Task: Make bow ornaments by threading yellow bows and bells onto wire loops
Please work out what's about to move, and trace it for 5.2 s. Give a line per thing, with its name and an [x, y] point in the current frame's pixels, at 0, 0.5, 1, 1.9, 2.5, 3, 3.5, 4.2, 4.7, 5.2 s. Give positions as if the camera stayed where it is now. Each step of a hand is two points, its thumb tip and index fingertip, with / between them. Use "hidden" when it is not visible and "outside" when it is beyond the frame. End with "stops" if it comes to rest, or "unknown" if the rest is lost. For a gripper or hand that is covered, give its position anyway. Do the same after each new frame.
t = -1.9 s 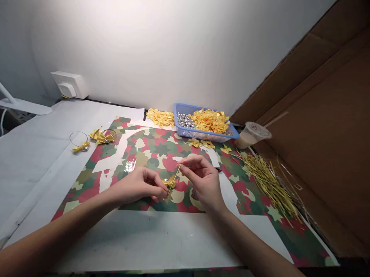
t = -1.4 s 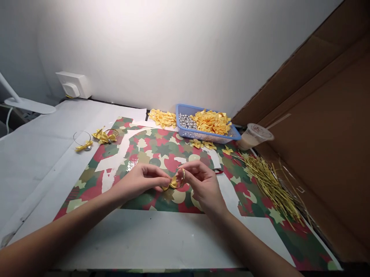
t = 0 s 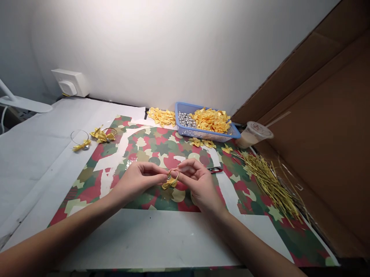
gold wire loop: [172, 177] [173, 178] [174, 180] [172, 176] [188, 160] [188, 160] [187, 163] [176, 189] [172, 182] [169, 182]
yellow ribbon bow with bell: [170, 183] [170, 183] [170, 183] [170, 183] [170, 183] [173, 190] [171, 204] [167, 181] stops
left hand: [171, 176]/[170, 176] [170, 177]/[172, 176] [172, 176]/[173, 176] [172, 178]/[171, 178] [165, 180]/[173, 182] [168, 190]/[174, 192] [160, 199]/[165, 214] [163, 183]/[160, 184] [163, 178]/[164, 178] [167, 180]/[166, 182]
right hand: [172, 172]/[180, 168] [172, 172]/[180, 169] [172, 171]/[180, 170] [172, 172]/[178, 168] [190, 159]/[196, 155] [191, 157]/[196, 155] [184, 162]/[189, 159] [175, 185]/[182, 178] [173, 178]/[181, 175] [169, 179]/[178, 176]

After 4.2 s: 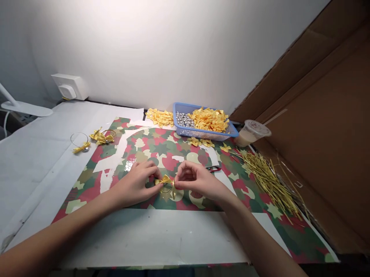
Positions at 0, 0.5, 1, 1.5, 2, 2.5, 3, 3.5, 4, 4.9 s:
gold wire loop: [173, 189] [169, 182] [166, 182] [172, 177] [169, 183] [169, 185] [168, 185] [168, 185] [170, 183] [171, 182]
left hand: [161, 183]/[159, 184] [161, 178]/[163, 178] [165, 180]/[165, 182] stops
right hand: [173, 185]/[179, 177] [169, 178]/[178, 174] [166, 179]/[176, 176] [170, 177]/[179, 175] [166, 180]/[175, 178] [166, 181]/[176, 178] [166, 182]/[175, 178] [166, 181]/[176, 177] [166, 181]/[178, 178] [166, 177]/[179, 176]

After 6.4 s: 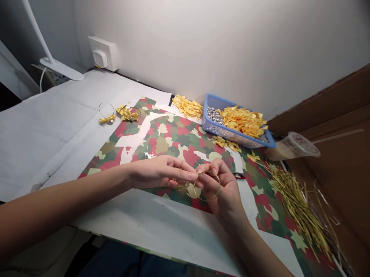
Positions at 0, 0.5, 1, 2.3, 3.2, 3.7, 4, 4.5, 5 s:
gold wire loop: [206, 185] [198, 176] [195, 180] [199, 190] [197, 191] [194, 185] stops
left hand: [201, 178]/[200, 184] [197, 177]/[194, 172] [197, 179]/[193, 172] [201, 195]/[191, 182] [196, 190]/[190, 186] [201, 189]/[190, 183] [202, 196]/[188, 183] stops
right hand: [201, 174]/[215, 176] [202, 172]/[214, 175] [205, 174]/[214, 167] [203, 184]/[212, 174] [203, 191]/[213, 178] [202, 188]/[212, 176] [202, 186]/[211, 175] stops

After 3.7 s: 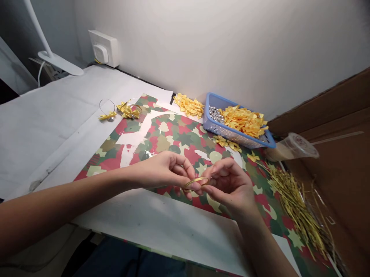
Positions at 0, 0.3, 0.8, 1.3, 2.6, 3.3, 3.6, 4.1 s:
left hand: [203, 187]/[192, 182] [205, 195]/[191, 181] [204, 192]/[189, 181] [204, 192]/[190, 181] [193, 175]/[176, 167] [189, 174]/[175, 171] [189, 174]/[174, 172] [189, 176]/[181, 173]
right hand: [204, 186]/[214, 175] [204, 185]/[214, 174] [202, 183]/[214, 176] [204, 183]/[215, 175] [201, 173]/[203, 176] [199, 173]/[198, 173] [199, 174]/[197, 173] [195, 175]/[197, 175]

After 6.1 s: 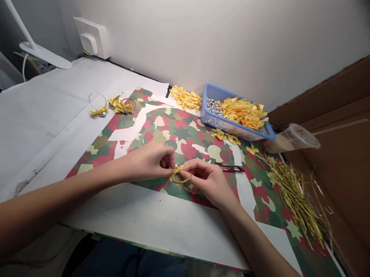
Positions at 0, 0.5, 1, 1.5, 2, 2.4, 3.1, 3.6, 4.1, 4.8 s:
gold wire loop: [182, 176] [182, 177] [182, 178] [181, 175] [180, 175] [184, 165] [183, 162] [186, 174] [190, 173] [190, 176]
yellow ribbon bow with bell: [176, 173] [176, 174] [177, 174] [179, 171] [179, 171] [181, 165] [183, 164] [186, 165] stops
left hand: [173, 172]/[171, 172] [175, 170]/[177, 173] [176, 170]/[178, 172] [178, 172]/[181, 171] [176, 172]/[180, 171] [179, 166]/[175, 160] [181, 166]/[166, 154] [176, 167]/[171, 169] [179, 166]/[175, 169] [183, 168]/[178, 168]
right hand: [180, 172]/[181, 175] [179, 173]/[182, 174] [179, 172]/[183, 175] [182, 170]/[185, 175] [180, 172]/[183, 176] [190, 166]/[190, 165] [193, 165]/[193, 167] [188, 168]/[187, 170] [191, 166]/[190, 169] [191, 167]/[190, 171]

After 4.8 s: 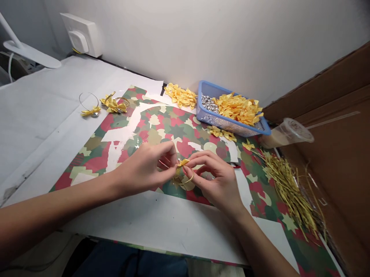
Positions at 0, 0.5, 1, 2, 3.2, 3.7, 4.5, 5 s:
gold wire loop: [184, 175] [183, 177] [178, 168] [173, 153] [174, 155] [171, 150] stops
yellow ribbon bow with bell: [181, 165] [180, 167] [179, 163] [176, 153] [180, 153] [179, 149] [182, 150] [184, 152]
left hand: [178, 168]/[172, 168] [181, 170]/[170, 167] [180, 164]/[175, 158] [175, 153]/[174, 147] [180, 153]/[179, 147] [180, 151]/[176, 146] [183, 155]/[179, 145] [185, 155]/[181, 146]
right hand: [186, 166]/[185, 170] [185, 169]/[184, 172] [192, 165]/[191, 165] [206, 164]/[207, 168] [180, 168]/[170, 162] [195, 155]/[191, 157] [203, 156]/[200, 153] [205, 156]/[202, 154]

